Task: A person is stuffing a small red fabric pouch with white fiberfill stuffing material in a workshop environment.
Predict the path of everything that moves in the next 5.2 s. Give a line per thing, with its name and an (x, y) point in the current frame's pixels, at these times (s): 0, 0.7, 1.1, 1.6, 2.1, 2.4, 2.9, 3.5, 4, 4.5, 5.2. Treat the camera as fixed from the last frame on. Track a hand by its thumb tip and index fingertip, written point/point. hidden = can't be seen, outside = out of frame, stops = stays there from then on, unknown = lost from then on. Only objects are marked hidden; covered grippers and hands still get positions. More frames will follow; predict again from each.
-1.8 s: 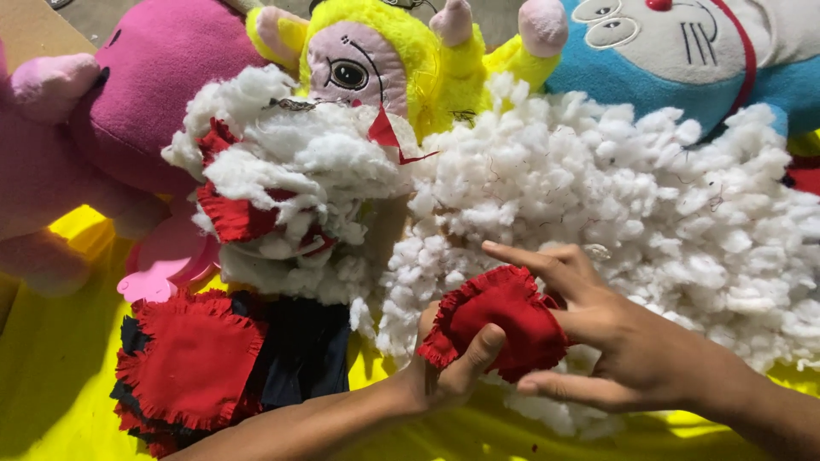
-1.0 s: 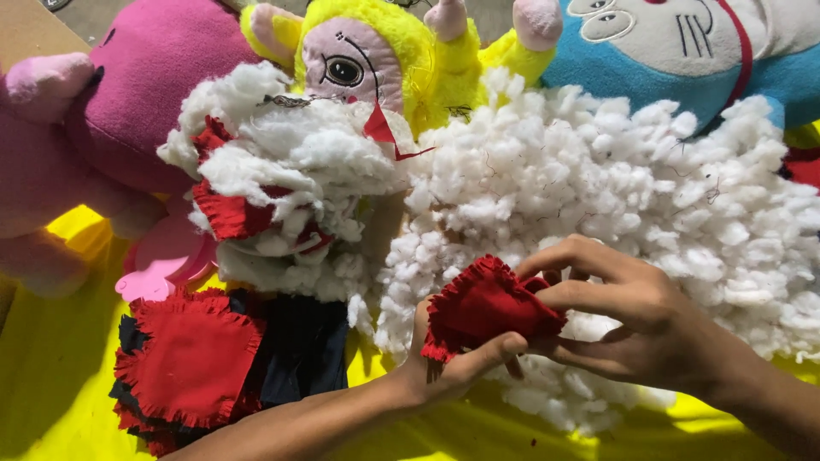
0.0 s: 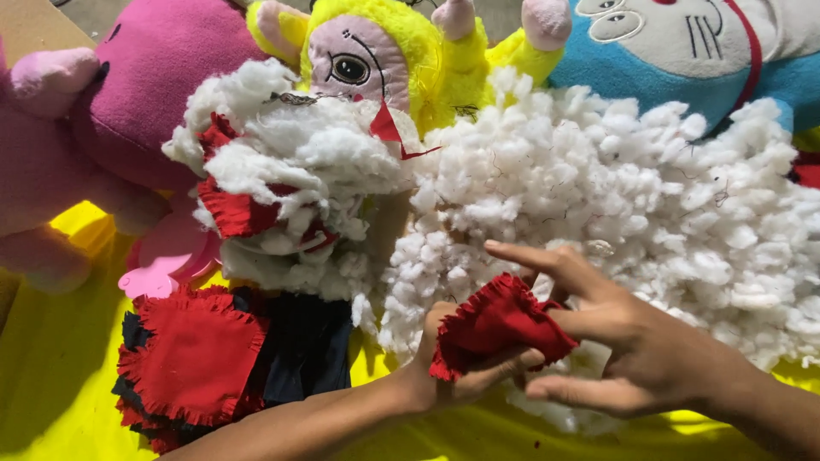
red fringed fabric pouch: (501, 327) (507, 345) (514, 323) (507, 304) (507, 301) (518, 291) (522, 295) (525, 303) (519, 296) stops
left hand: (534, 357)/(530, 346) (542, 375)/(536, 355) (523, 351)/(528, 361) (498, 316)/(515, 325) (508, 317)/(508, 305) (520, 317)/(511, 325) (504, 308)/(512, 296) (502, 311)/(509, 304) (494, 314)/(500, 302) (508, 319)/(504, 296) (505, 315)/(503, 299)
right hand: (530, 391)/(538, 366) (529, 400)/(493, 367) (558, 343)/(543, 340) (530, 357)/(530, 322) (532, 344)/(532, 324) (540, 328)/(536, 309) (536, 345)/(557, 317) (526, 354)/(524, 331) (528, 345)/(525, 317) (531, 343)/(529, 319) (536, 342)/(538, 303)

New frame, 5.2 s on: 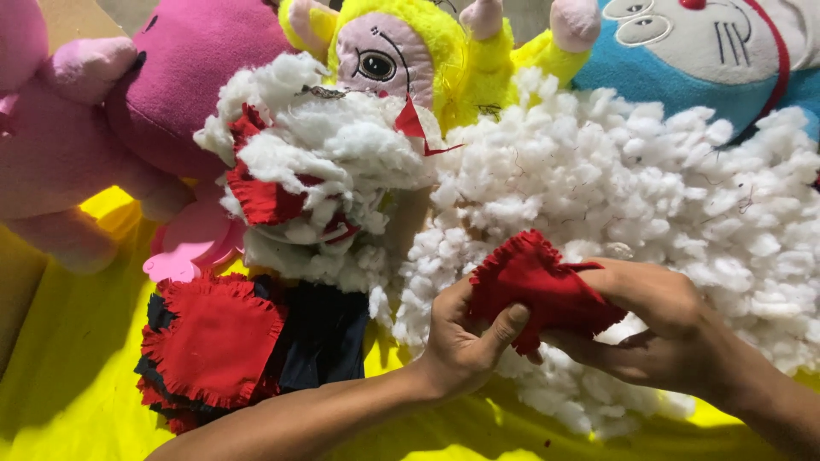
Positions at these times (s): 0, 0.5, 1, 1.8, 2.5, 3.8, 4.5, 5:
red fringed fabric pouch: (542, 289) (511, 268) (504, 257) (554, 302) (563, 314) (537, 297) (534, 297) (527, 309)
small white fiberfill tuft: hidden hidden (611, 241) hidden hidden (599, 295) (586, 297) (568, 295)
left hand: (526, 311)/(523, 297) (488, 293)/(497, 269) (515, 297)/(514, 281) (542, 332)/(539, 322) (549, 344)/(528, 340) (545, 325)/(544, 297) (547, 326)/(545, 309) (538, 316)/(545, 282)
right hand: (556, 340)/(559, 301) (619, 254)/(610, 228) (614, 272)/(622, 229) (592, 306)/(581, 280) (601, 295)/(580, 282) (604, 306)/(589, 279) (587, 325)/(572, 284) (578, 318)/(558, 285)

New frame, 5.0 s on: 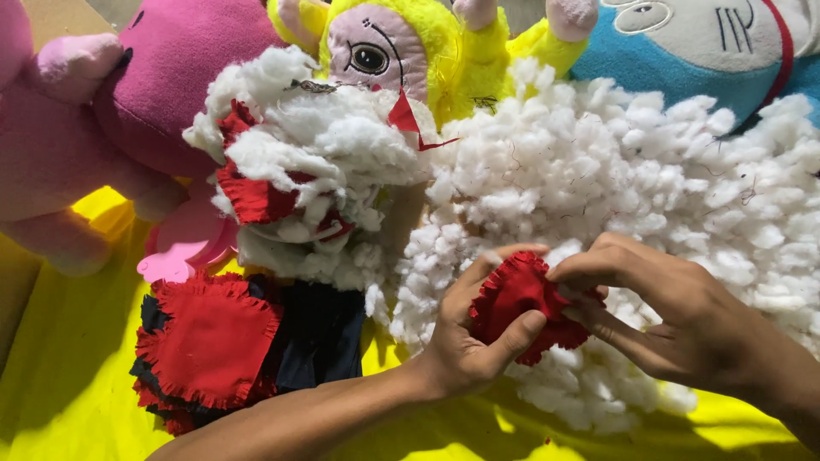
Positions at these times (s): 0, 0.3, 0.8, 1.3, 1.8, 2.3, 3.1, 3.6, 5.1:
red fringed fabric pouch: (525, 305) (522, 302) (532, 323) (532, 321) (533, 325) (548, 303) (557, 306) (563, 317) (539, 295)
left hand: (536, 313)/(543, 277) (532, 307)/(522, 276) (533, 313)/(529, 301) (528, 308)/(519, 293) (532, 316)/(524, 300) (541, 313)/(530, 316) (540, 318)/(495, 249) (540, 312)/(503, 258) (537, 309)/(490, 252)
right hand: (577, 313)/(556, 281) (575, 309)/(569, 276) (571, 337)/(559, 327) (566, 347)/(557, 324) (563, 362)/(543, 359) (576, 318)/(578, 294) (576, 317)/(563, 254) (563, 305)/(566, 301) (564, 342)/(542, 269)

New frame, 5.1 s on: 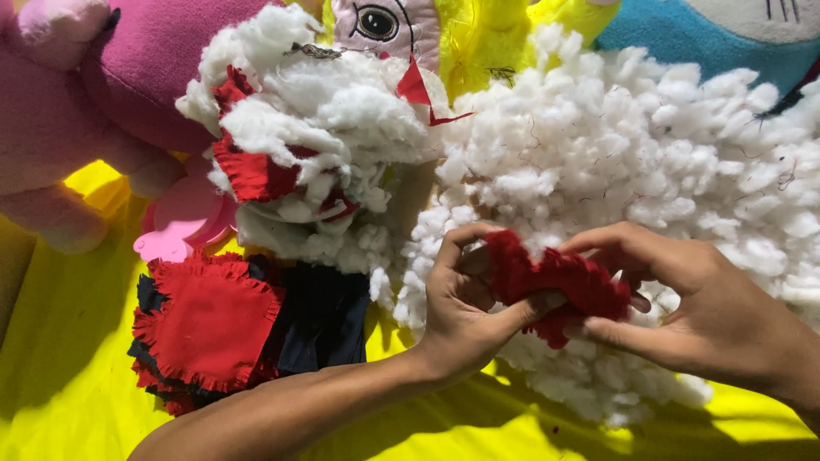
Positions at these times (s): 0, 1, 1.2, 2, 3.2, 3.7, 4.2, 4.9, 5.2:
red fringed fabric pouch: (556, 286) (566, 270) (567, 276) (528, 256) (563, 309) (554, 313) (568, 305) (564, 303) (554, 306)
white fiberfill clump: hidden hidden hidden hidden (659, 315) (630, 314) (704, 296) (659, 317) (624, 307)
left hand: (554, 300)/(505, 238) (550, 299)/(517, 264) (543, 288)/(535, 276) (509, 275)/(493, 245) (562, 322)/(547, 297) (567, 327)/(548, 299) (562, 317)/(546, 293) stops
right hand: (580, 335)/(560, 257) (582, 280)/(587, 279) (579, 298)/(588, 283) (655, 231)/(624, 227) (698, 338)/(693, 298) (645, 324)/(626, 301) (745, 306)/(725, 289) (688, 344)/(678, 305) (645, 329)/(617, 292)

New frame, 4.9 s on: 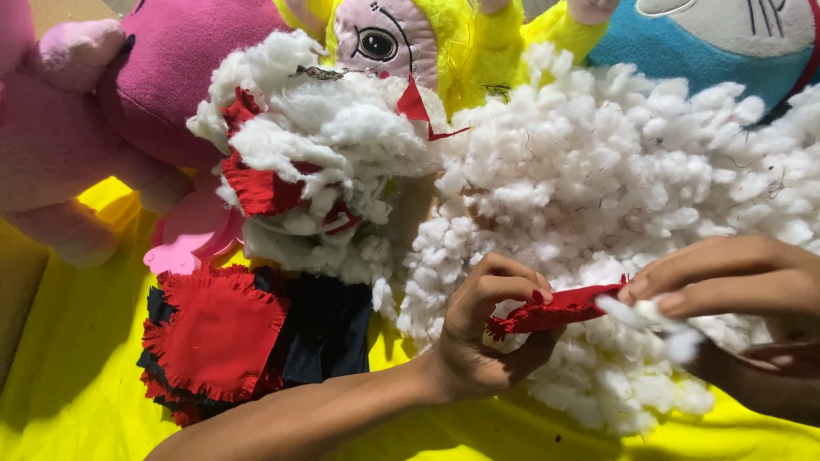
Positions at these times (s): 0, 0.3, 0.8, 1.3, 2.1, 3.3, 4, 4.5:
white fiberfill clump: (651, 321) (615, 311) (639, 306) (638, 306) (638, 283) (630, 314) (592, 323) (601, 311)
left hand: (556, 322)/(537, 295) (560, 324)/(537, 297) (557, 321)/(537, 294) (559, 334)/(544, 302) (556, 323)/(537, 294) (561, 345)/(552, 310) (559, 343)/(546, 306) (558, 336)/(545, 305)
right hand: (679, 347)/(668, 309) (636, 333)/(609, 297) (638, 331)/(614, 287) (631, 323)/(604, 303) (645, 298)/(633, 255) (635, 321)/(612, 292) (615, 361)/(596, 307) (600, 357)/(610, 312)

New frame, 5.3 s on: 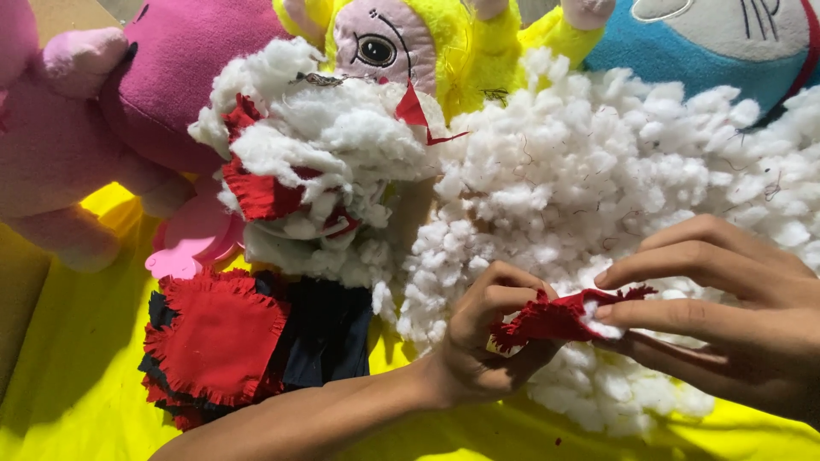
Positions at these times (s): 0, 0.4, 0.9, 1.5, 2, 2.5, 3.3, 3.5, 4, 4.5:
red fringed fabric pouch: (560, 318) (557, 325) (548, 321) (548, 315) (549, 316) (551, 314) (545, 323) (543, 309) (544, 292) (550, 309)
white fiberfill clump: (598, 319) (593, 345) (591, 329) (591, 324) hidden hidden hidden hidden hidden hidden
left hand: (559, 338)/(542, 300) (556, 336)/(547, 304) (554, 339)/(543, 302) (557, 336)/(543, 300) (558, 335)/(547, 296) (559, 338)/(544, 293) (569, 352)/(548, 303) (562, 342)/(532, 280) (548, 311)/(520, 265) (546, 313)/(535, 297)
right hand: (624, 347)/(591, 305) (620, 366)/(587, 336) (610, 348)/(586, 319) (606, 347)/(586, 315) (610, 340)/(600, 319) (612, 354)/(593, 312) (594, 345)/(598, 348) (588, 335)/(599, 333) (570, 323)/(570, 282) (586, 340)/(582, 323)

